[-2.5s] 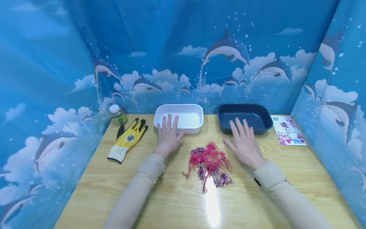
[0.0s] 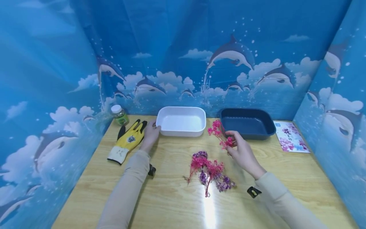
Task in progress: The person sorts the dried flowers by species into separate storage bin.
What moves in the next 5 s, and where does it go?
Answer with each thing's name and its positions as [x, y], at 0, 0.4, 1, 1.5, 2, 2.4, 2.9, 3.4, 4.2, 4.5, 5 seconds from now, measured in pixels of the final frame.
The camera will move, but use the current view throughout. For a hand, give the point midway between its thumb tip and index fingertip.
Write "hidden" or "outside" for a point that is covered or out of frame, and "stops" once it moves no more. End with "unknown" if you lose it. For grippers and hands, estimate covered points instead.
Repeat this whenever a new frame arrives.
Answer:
pink dried flower sprig: [221, 135] [213, 127] [196, 118] [187, 116] [180, 117] [178, 121] [176, 127] [179, 127] stops
right hand: [226, 140] [216, 131] [201, 121] [193, 118] [187, 119] [186, 121] [184, 124] [185, 121] [189, 164] [191, 168] [192, 169]

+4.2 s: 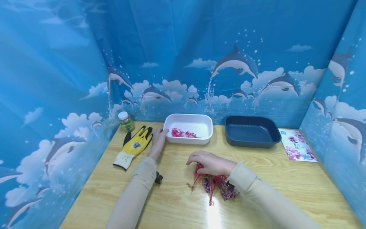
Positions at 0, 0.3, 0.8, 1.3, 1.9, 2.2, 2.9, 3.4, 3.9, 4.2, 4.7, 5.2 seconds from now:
pink dried flower sprig: [198, 173] [198, 174] [198, 174] [200, 167] [201, 156] [202, 145] [198, 127] [194, 124] [191, 122] [190, 121] [187, 120] [186, 123]
right hand: [192, 169] [195, 174] [196, 175] [195, 171] [197, 158] [198, 147] [194, 128] [190, 126] [188, 123] [188, 122] [187, 121] [184, 120]

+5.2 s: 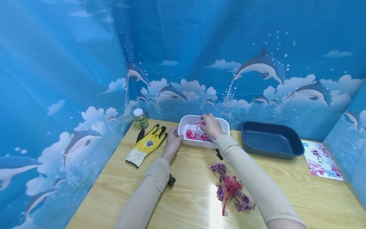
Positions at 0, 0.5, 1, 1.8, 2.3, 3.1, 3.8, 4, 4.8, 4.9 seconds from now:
pink dried flower sprig: [232, 186] [232, 186] [232, 186] [232, 186] [232, 186] [232, 187] [234, 182] [235, 178] [229, 146] [229, 141]
right hand: [200, 122] [203, 121] [208, 127] [216, 162] [223, 178] [230, 189] [233, 183] [233, 180] [225, 147] [224, 143]

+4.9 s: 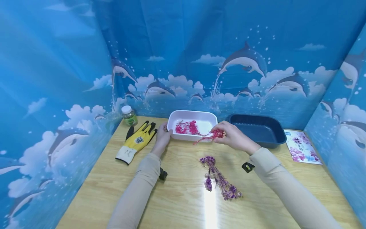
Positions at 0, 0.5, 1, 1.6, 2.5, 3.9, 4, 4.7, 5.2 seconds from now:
pink dried flower sprig: [216, 134] [213, 123] [210, 119] [206, 118] [203, 118] [207, 126] stops
right hand: [211, 136] [209, 125] [208, 121] [205, 121] [204, 118] [260, 113] [266, 115] [284, 131] [283, 137]

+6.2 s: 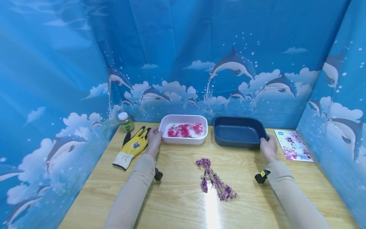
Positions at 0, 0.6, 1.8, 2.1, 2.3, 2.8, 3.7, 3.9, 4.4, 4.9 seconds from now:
purple dried flower bundle: [204, 164] [204, 164] [205, 165] [206, 162] [206, 161] [202, 161] [204, 152] [206, 148] [215, 134] [222, 128]
purple dried flower bundle: [204, 185] [204, 185] [204, 185] [202, 181] [203, 182] [202, 194] stops
purple dried flower bundle: [225, 190] [225, 190] [225, 190] [222, 188] [223, 188] [222, 184] stops
left hand: [158, 130] [187, 127] [206, 167] [206, 162] [205, 164] [204, 166] [205, 155] [206, 150] [214, 136] [222, 130]

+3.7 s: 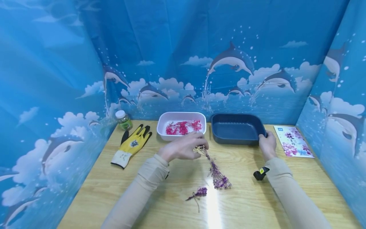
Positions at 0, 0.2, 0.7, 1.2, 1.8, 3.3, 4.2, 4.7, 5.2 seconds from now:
purple dried flower bundle: [202, 150] [204, 146] [213, 132] [221, 125] [226, 124] [221, 133] stops
left hand: [203, 153] [205, 149] [212, 133] [221, 128] [225, 126] [222, 125] [221, 161] [216, 173] [219, 176]

